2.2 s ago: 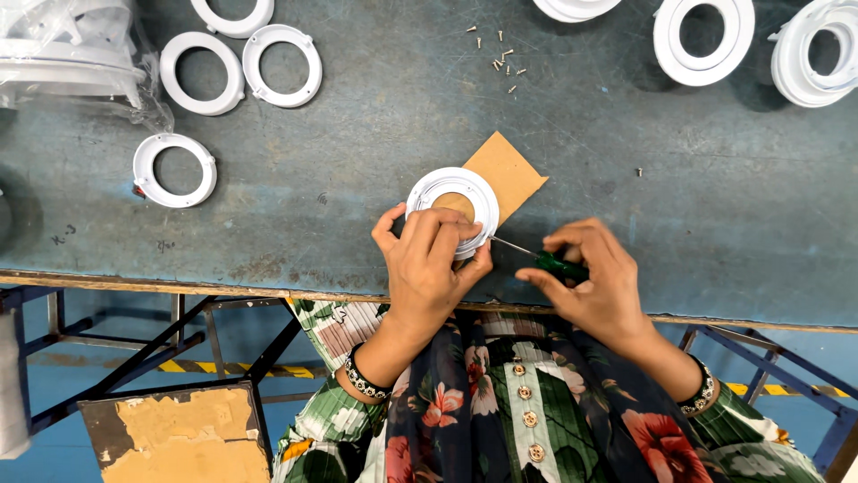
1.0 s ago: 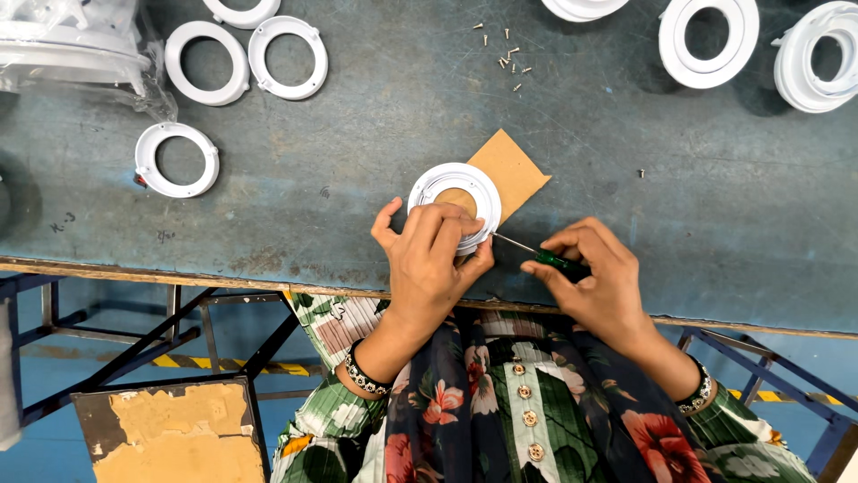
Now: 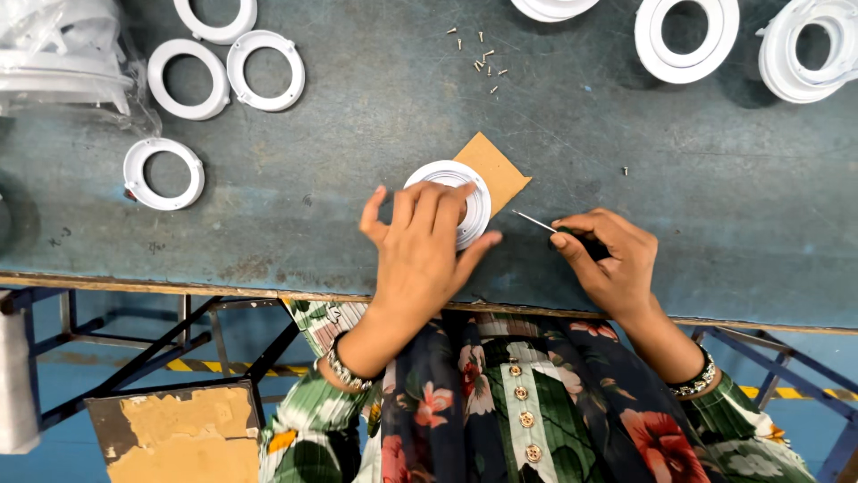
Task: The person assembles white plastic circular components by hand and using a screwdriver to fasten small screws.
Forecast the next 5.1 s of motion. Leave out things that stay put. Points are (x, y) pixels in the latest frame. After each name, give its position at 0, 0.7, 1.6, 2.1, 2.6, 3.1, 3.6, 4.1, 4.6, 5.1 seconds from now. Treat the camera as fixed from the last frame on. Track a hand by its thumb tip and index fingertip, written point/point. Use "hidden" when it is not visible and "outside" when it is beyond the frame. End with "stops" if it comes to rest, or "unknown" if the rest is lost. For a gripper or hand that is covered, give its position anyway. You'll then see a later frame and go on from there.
green-handled screwdriver: (566, 235) (542, 226) (531, 229) (525, 232) (531, 231) (532, 234) (531, 231) (526, 228) (527, 223) (523, 232)
white round fixture assembly: (446, 205) (452, 177) (438, 178) (431, 179) stops
left hand: (491, 235)/(470, 194) (476, 215)/(470, 179) (479, 216)/(466, 179) (471, 215)/(472, 179) (468, 218)/(463, 176) (470, 219)/(464, 175) (469, 218)/(463, 174) (470, 216)/(465, 176) (467, 217)/(464, 174) (460, 214)/(470, 174)
right hand: (553, 235)/(560, 222) (536, 234)/(542, 211) (522, 236)/(530, 215) (521, 237)/(521, 214) (526, 228)/(531, 225) (517, 243)/(535, 221) (524, 233)/(534, 215) (518, 233)/(524, 221) (523, 228)/(532, 219) (512, 239)/(526, 226)

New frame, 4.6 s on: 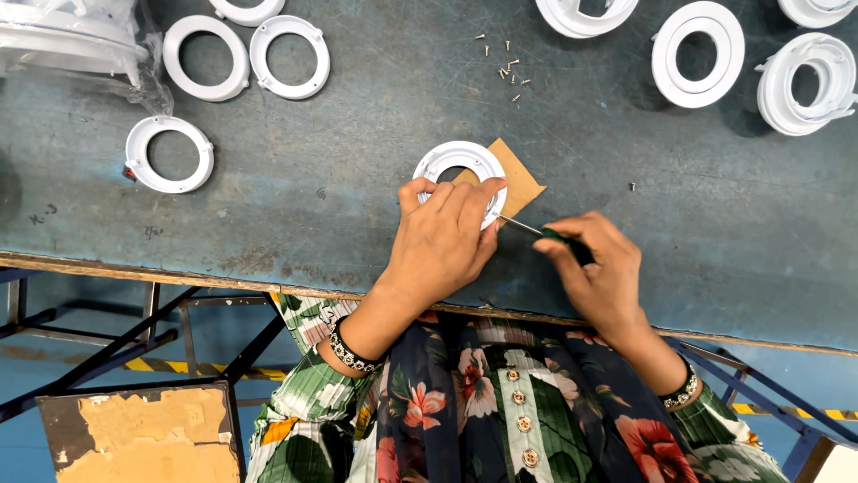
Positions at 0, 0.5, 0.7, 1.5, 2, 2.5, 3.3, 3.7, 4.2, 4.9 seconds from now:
green-handled screwdriver: (547, 235) (544, 243) (541, 239) (548, 240) (543, 238) (540, 238) (544, 237) (547, 231) (590, 216) (523, 171)
white round fixture assembly: (460, 185) (460, 183) (460, 183) (460, 183) (463, 181) (461, 182) (464, 182) (463, 179) (449, 178) (470, 203)
left hand: (495, 224)/(501, 180) (487, 220)/(504, 181) (487, 221)/(506, 183) (491, 226)/(508, 181) (488, 224)/(501, 169) (490, 221)/(502, 171) (490, 220)/(507, 172) (485, 215)/(512, 170) (452, 202)/(445, 154) (414, 163)/(453, 131)
right hand: (543, 239)/(552, 231) (531, 249)/(548, 237) (547, 232)/(540, 238) (532, 249)/(550, 226) (542, 232)/(535, 250) (531, 253)/(548, 224) (534, 248)/(536, 223) (547, 226)/(529, 233) (568, 229)/(567, 222) (502, 187)/(497, 171)

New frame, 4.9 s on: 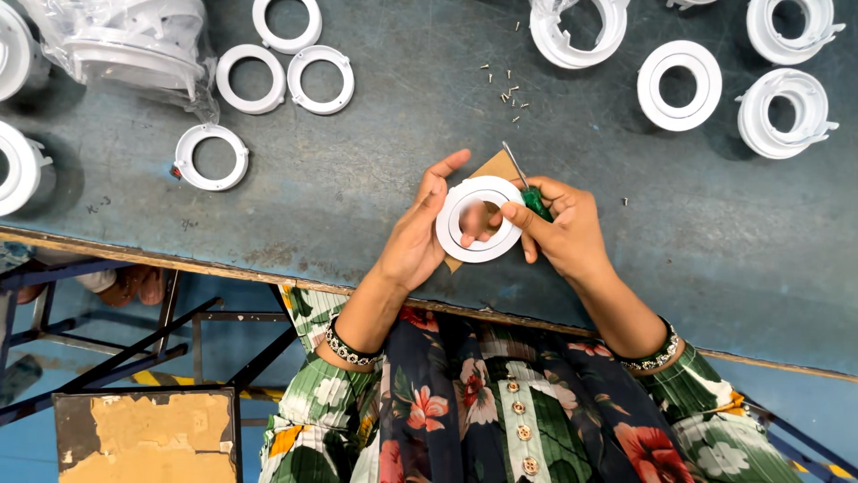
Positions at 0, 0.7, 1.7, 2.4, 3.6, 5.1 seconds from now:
green-handled screwdriver: (528, 192) (559, 226) (553, 244) (539, 259) (549, 270) (549, 270)
white round fixture assembly: (480, 219) (503, 195) (464, 203) (458, 211) (465, 218) (464, 221)
left hand: (432, 179)/(467, 155) (442, 195)/(441, 152) (484, 245)/(482, 210) (491, 248)/(476, 215) (498, 255)/(486, 233) (498, 255)/(491, 235)
right hand: (510, 205)/(505, 192) (524, 214)/(541, 195) (548, 254)/(550, 229) (531, 265)/(537, 243) (544, 274)/(536, 272) (550, 265)/(534, 257)

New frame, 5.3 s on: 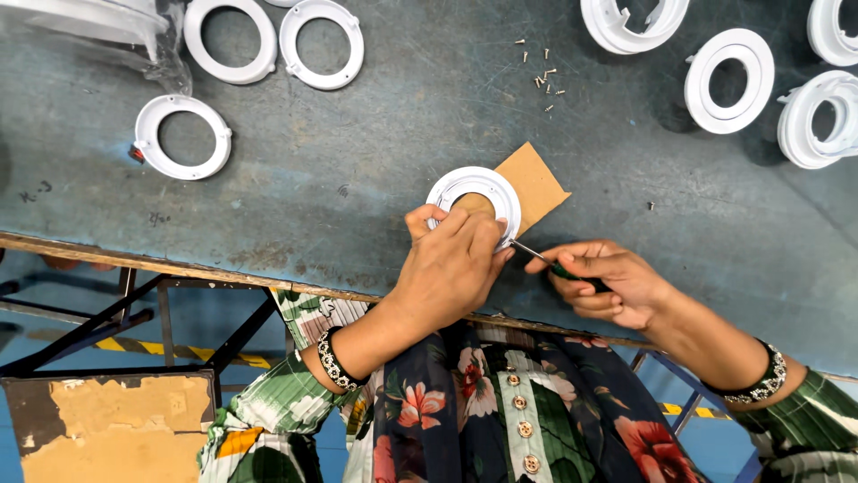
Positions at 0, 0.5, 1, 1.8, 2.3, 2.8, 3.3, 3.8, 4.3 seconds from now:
green-handled screwdriver: (558, 267) (553, 254) (555, 259) (568, 176) (562, 176) (561, 176) (564, 181) (761, 107) (768, 105)
white round fixture assembly: (473, 211) (476, 207) (474, 193) (491, 187) (489, 188) (468, 185) (468, 194) (746, 55) (720, 56)
left hand: (509, 250)/(502, 231) (510, 248)/(505, 222) (512, 242)/(503, 219) (468, 212)/(476, 151) (475, 214)/(468, 140) (455, 197)/(450, 135) (467, 209)/(463, 151) (465, 218)/(466, 157) (468, 218)/(476, 169)
right hand: (549, 270)/(529, 259) (557, 270)/(539, 241) (564, 249)/(529, 254) (532, 184)/(514, 179) (528, 182)/(513, 175) (536, 193)/(514, 181) (549, 198)/(517, 191) (711, 117)/(761, 83) (724, 100)/(760, 76)

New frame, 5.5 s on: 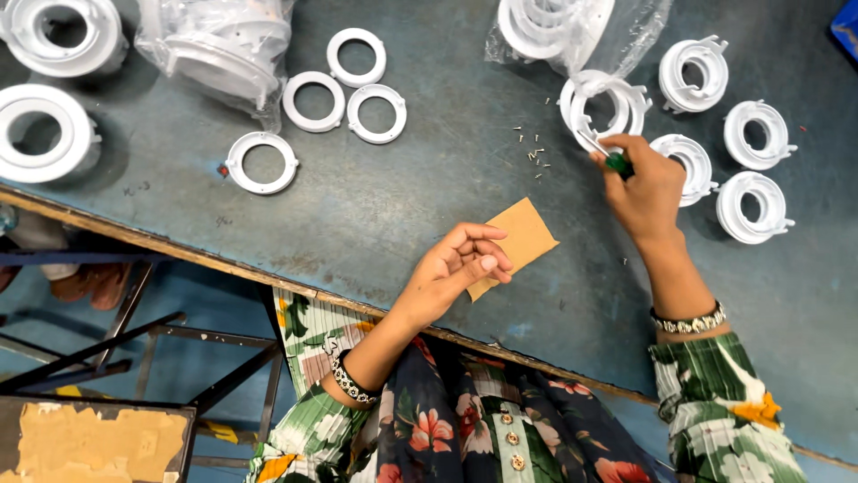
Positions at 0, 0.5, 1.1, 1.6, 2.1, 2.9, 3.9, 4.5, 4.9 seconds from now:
green-handled screwdriver: (610, 157) (541, 267) (577, 242) (631, 177) (644, 170) (667, 178) (625, 175) (635, 185) (638, 186)
large white outer ring: (602, 109) (488, 241) stops
small white inner ring: (377, 114) (377, 114) (363, 101) (568, 157) (571, 168) (586, 161) (462, 40) stops
small white inner ring: (357, 56) (357, 56) (357, 56) (357, 56) (357, 56) (357, 56) (358, 29) (568, 178) (583, 178)
left hand: (490, 261)/(503, 238) (424, 225)/(431, 214) (377, 132)/(369, 106) (573, 122)/(579, 137) (585, 123)/(596, 129) (588, 153)/(602, 151) (408, 58)/(385, 19) (575, 133)/(580, 145) (597, 141)/(598, 140)
right hand: (594, 154)/(607, 143) (545, 272)/(522, 252) (555, 239)/(557, 224) (627, 166)/(592, 159) (642, 167)/(609, 153) (645, 171)/(639, 154) (614, 164)/(594, 162) (622, 179)/(594, 159) (633, 181)/(593, 162)

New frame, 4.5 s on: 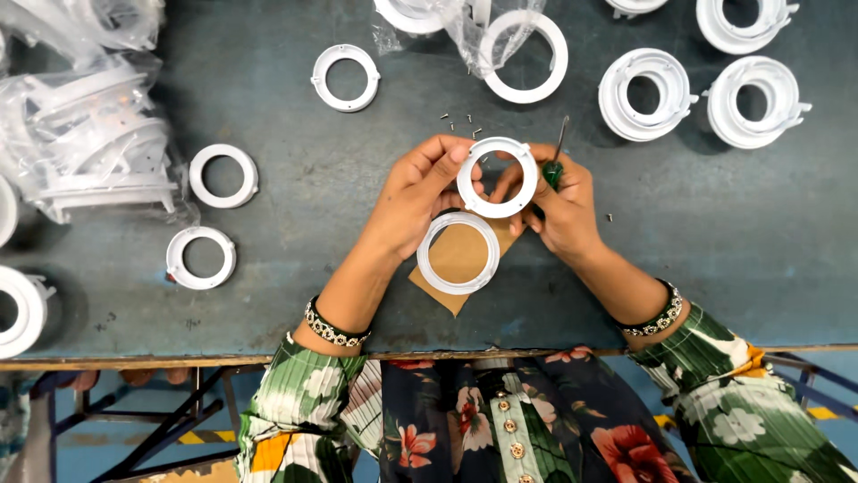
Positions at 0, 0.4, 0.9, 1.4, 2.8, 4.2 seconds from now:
green-handled screwdriver: (554, 168) (558, 167) (577, 152) (581, 156) (558, 150) (541, 166)
small white inner ring: (497, 177) (504, 177) (498, 163) (500, 161) (495, 149) (348, 107)
small white inner ring: (224, 176) (224, 176) (224, 176) (224, 176) (224, 176) (390, 152)
left hand: (458, 148)/(479, 151) (471, 156)/(480, 148) (460, 149)/(484, 130) (471, 160)/(485, 126) (477, 178)/(481, 145) (403, 196)/(389, 163)
right hand: (533, 170)/(506, 154) (546, 167)/(506, 158) (541, 162)/(531, 132) (554, 157)/(532, 138) (529, 167)/(532, 129) (521, 165)/(497, 157)

